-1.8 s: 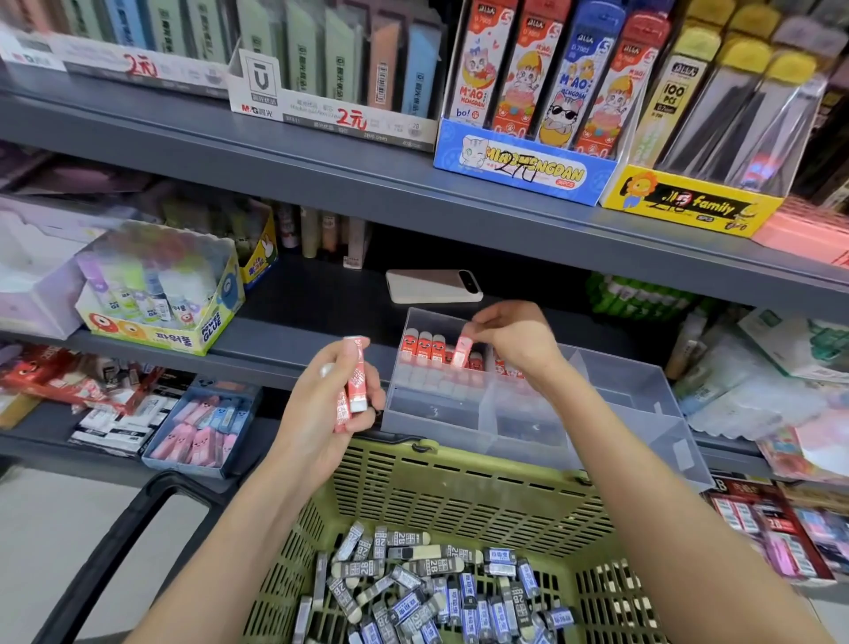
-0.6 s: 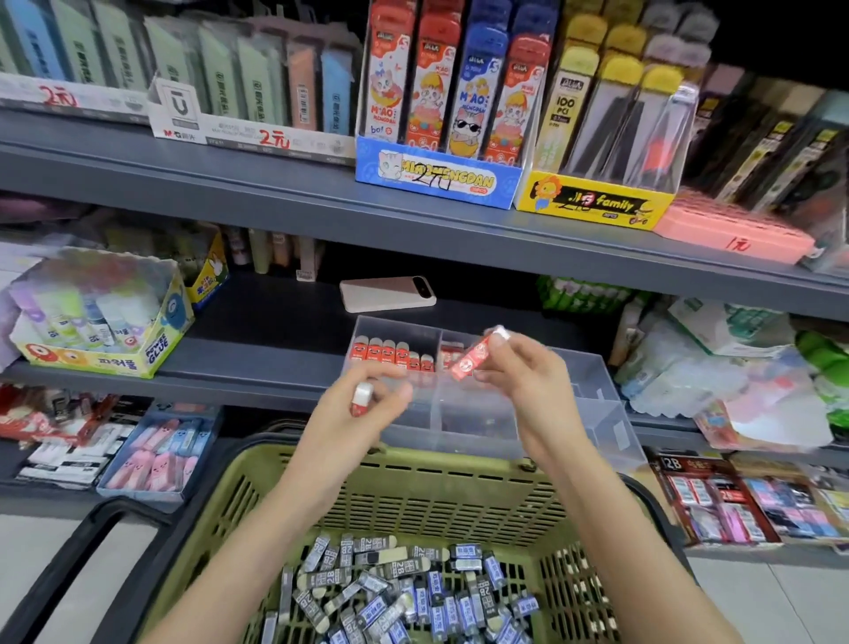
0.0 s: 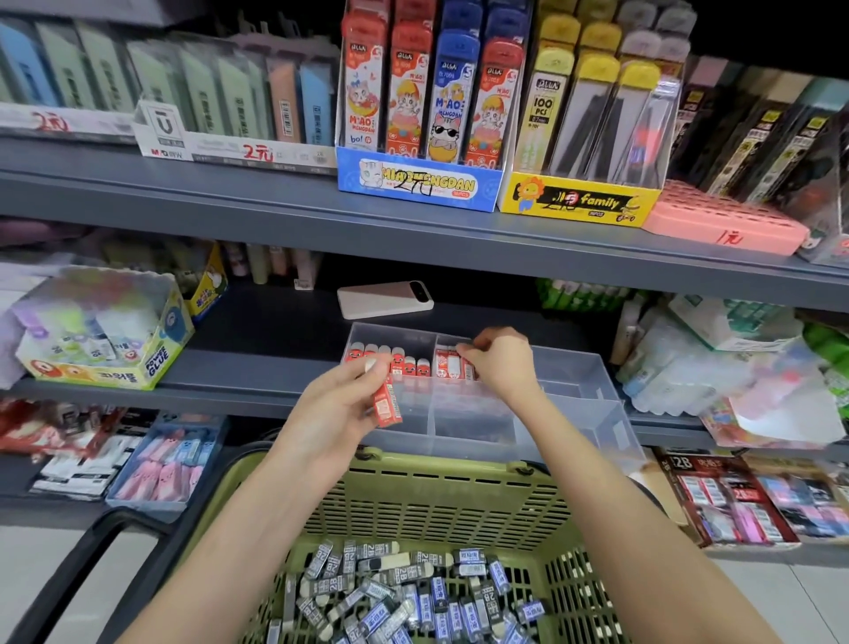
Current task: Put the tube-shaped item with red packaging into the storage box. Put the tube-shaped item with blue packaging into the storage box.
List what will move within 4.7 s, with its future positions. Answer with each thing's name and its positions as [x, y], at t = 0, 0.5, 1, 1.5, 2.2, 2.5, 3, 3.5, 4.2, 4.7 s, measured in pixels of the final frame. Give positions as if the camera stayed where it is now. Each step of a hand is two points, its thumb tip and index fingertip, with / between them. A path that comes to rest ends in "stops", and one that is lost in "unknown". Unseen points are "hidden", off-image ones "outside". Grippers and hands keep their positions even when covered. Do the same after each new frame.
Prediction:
red-wrapped eraser stick: [383, 398] [391, 399] [415, 361] stops
bunch of blue-labeled erasers: hidden hidden hidden hidden hidden hidden hidden [384, 598] [406, 615] [400, 623]
left hand: [387, 368]/[400, 358] [397, 356]/[392, 366] [351, 398]/[337, 383] [334, 410]/[326, 394] outside/[398, 595] outside/[398, 589] [391, 639]/[397, 586] [399, 604]/[401, 590] [422, 571]/[438, 595] [434, 598]/[428, 597]
right hand: [459, 343]/[472, 349] [385, 392]/[379, 357] [412, 352]/[414, 342] [419, 361]/[420, 353] outside/[470, 577] outside/[468, 573] [444, 638]/[466, 585] [468, 631]/[469, 601] [445, 579]/[436, 585] [518, 615]/[527, 623]

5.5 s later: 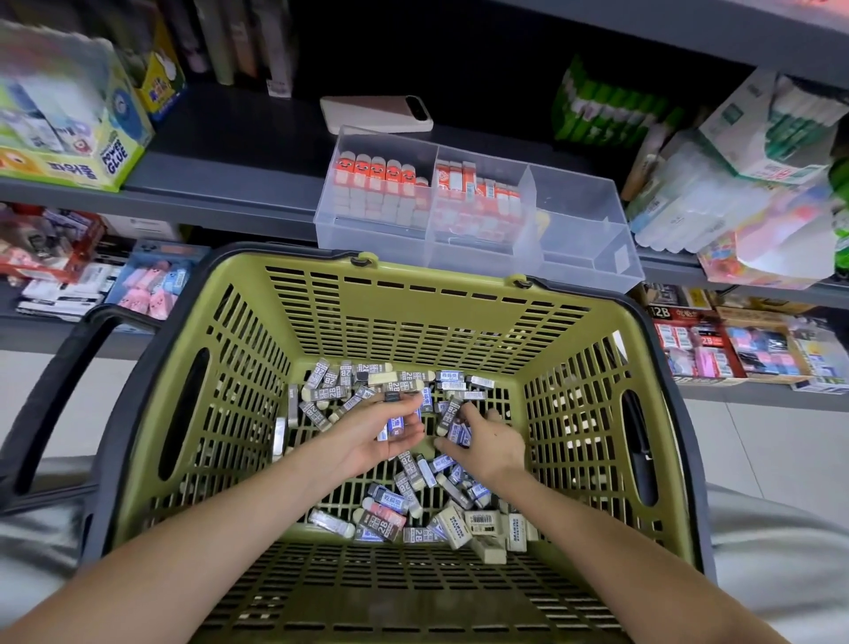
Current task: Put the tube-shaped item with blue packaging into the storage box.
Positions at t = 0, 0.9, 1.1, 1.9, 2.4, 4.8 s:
bunch of blue-labeled erasers: [394, 422] [399, 415] [396, 424] [400, 416] [394, 413] [332, 203]
left hand: [427, 403]/[423, 402] [408, 363]/[430, 397] [410, 365]/[438, 404] [427, 402]/[430, 398] [419, 394]/[422, 391] [354, 149]/[379, 171]
right hand: [436, 433]/[462, 411] [410, 406]/[425, 378] [400, 404]/[397, 361] [427, 463]/[443, 438] [419, 454]/[442, 435] [486, 227]/[488, 214]

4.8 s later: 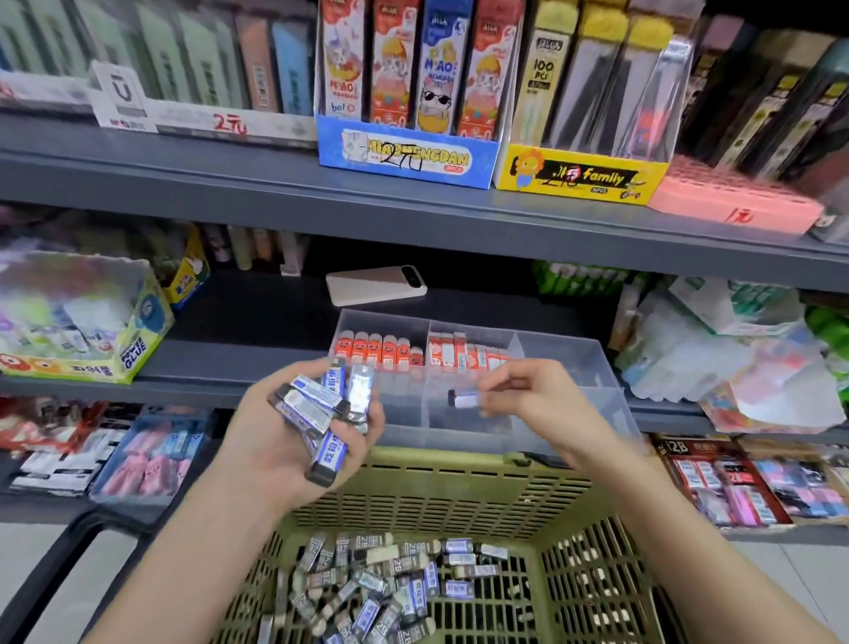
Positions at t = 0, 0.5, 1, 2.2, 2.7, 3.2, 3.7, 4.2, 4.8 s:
bunch of blue-labeled erasers: [325, 412] [336, 409] [346, 407] hidden [332, 414] [333, 416] [345, 423] [342, 421] [347, 426]
blue-labeled eraser stick: [466, 398] hidden hidden [437, 414] [445, 425] stops
blue-labeled eraser stick: hidden hidden hidden hidden hidden hidden [381, 402] [453, 400] [449, 408]
right hand: [478, 407]/[478, 398] [450, 413]/[434, 417] [423, 376]/[415, 378] [437, 398]/[424, 391] [445, 406]/[423, 395] [447, 406]/[436, 419] [375, 402]/[375, 378] [460, 397]/[467, 402] [390, 369]/[386, 366]

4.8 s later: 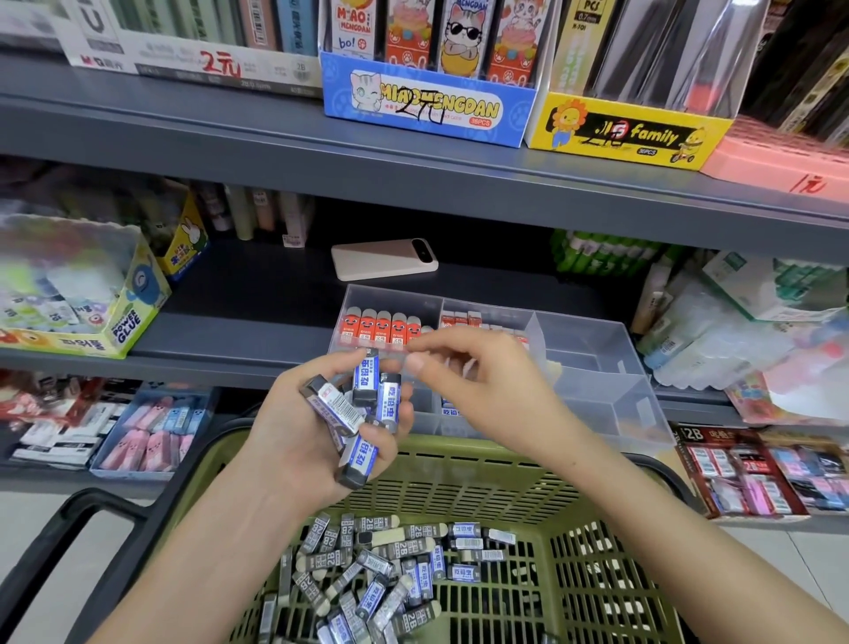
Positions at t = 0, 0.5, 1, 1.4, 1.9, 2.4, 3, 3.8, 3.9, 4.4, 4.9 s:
bunch of blue-labeled erasers: [354, 413] [353, 420] [354, 421] [349, 419] [351, 421] [363, 416] [385, 429] [385, 428] [384, 429] [399, 418] [397, 388]
blue-labeled eraser stick: [366, 377] [450, 338] [475, 378] [466, 385] [458, 385] stops
blue-labeled eraser stick: hidden hidden hidden hidden hidden hidden [493, 359] [493, 412] hidden hidden hidden
blue-labeled eraser stick: hidden hidden hidden hidden hidden hidden hidden hidden hidden [407, 454] [458, 395]
left hand: [382, 358]/[414, 375] [381, 360]/[417, 380] [378, 364]/[413, 377] [373, 360]/[408, 376] [375, 363]/[409, 377] [385, 360]/[420, 379] [405, 364]/[435, 386] [401, 372]/[433, 386] [397, 370]/[433, 386] [408, 361]/[443, 373] [411, 348]/[414, 341]
right hand: [402, 351]/[398, 348] [457, 335]/[461, 310] [474, 381]/[488, 377] [466, 382]/[467, 375] [468, 383]/[459, 390] [468, 362]/[451, 348] [493, 358]/[488, 352] [482, 407]/[506, 428] [475, 404]/[518, 416] [499, 349]/[482, 379] [452, 418]/[456, 379]

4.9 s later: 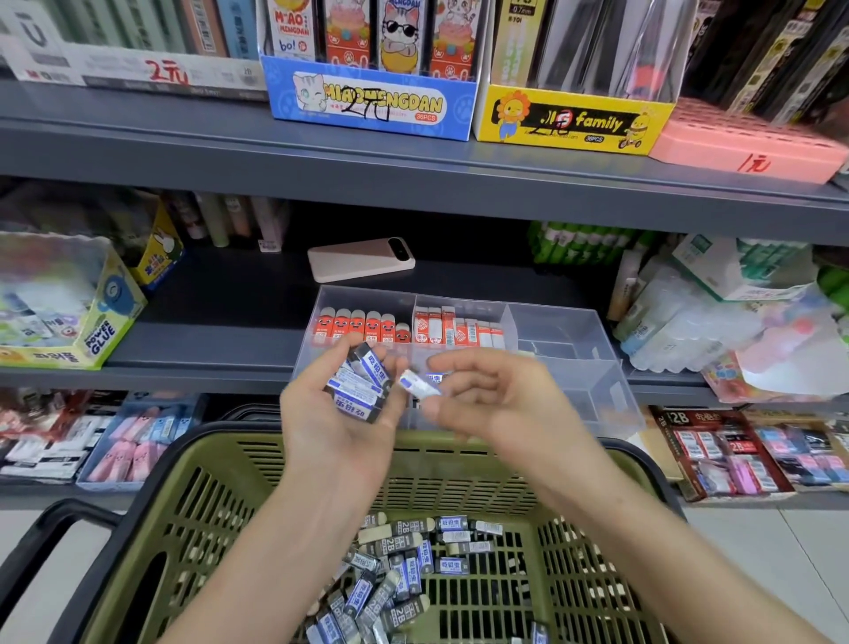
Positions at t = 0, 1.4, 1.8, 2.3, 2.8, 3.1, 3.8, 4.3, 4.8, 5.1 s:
bunch of blue-labeled erasers: [359, 382] [323, 397] [346, 404] [332, 409] [328, 411] [327, 411] [329, 410] [352, 411] [378, 415] [328, 429]
blue-labeled eraser stick: hidden [349, 389] [378, 392] [472, 366] [474, 396] stops
blue-labeled eraser stick: hidden hidden hidden [348, 389] [342, 391] [341, 393] [344, 393] [367, 393] [442, 342] [470, 376]
left hand: [370, 343]/[375, 336] [333, 359]/[359, 360] [364, 359]/[404, 356] [350, 367]/[392, 361] [339, 371]/[384, 365] [339, 372]/[381, 365] [343, 374]/[385, 371] [363, 368]/[406, 364] [394, 364]/[437, 352] [357, 382]/[397, 367]
right hand: [414, 409]/[417, 371] [434, 354]/[427, 361] [373, 396]/[352, 355] [462, 368]/[451, 352] [457, 372]/[450, 373] [456, 370]/[459, 384] [485, 374]/[464, 376] [428, 378]/[422, 375] [438, 348]/[443, 353] [459, 364]/[465, 355]

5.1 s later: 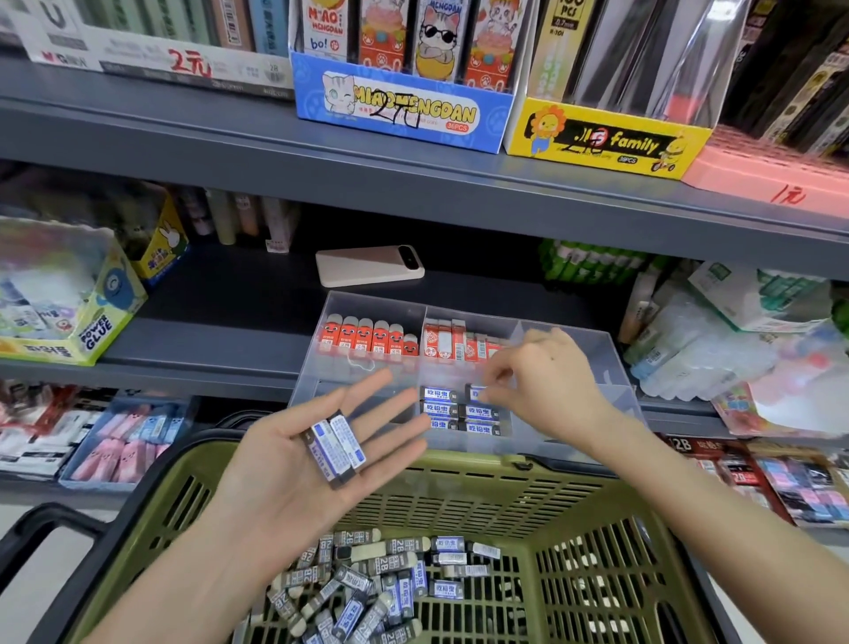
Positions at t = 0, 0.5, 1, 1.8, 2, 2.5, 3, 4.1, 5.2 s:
bunch of blue-labeled erasers: [336, 447] [325, 453] [319, 454] [367, 439] [387, 440] hidden hidden hidden hidden
blue-labeled eraser stick: hidden hidden hidden hidden hidden [520, 375] [512, 429] hidden hidden
blue-labeled eraser stick: hidden hidden hidden hidden hidden [382, 438] [337, 443] [393, 430] [473, 422]
left hand: [369, 399]/[409, 383] [354, 408]/[398, 389] [339, 400]/[389, 389] [372, 382]/[425, 380] [396, 379]/[439, 393] [376, 392]/[402, 405] [336, 398]/[381, 410] [388, 405]/[394, 395] [332, 429]/[331, 401]
right hand: [468, 381]/[475, 372] [491, 422]/[505, 421] [490, 386]/[485, 397] [353, 482]/[373, 441] [374, 459]/[370, 412] [499, 377]/[512, 351] [487, 413]/[483, 404] [423, 420]/[418, 407] [446, 394]/[454, 416]

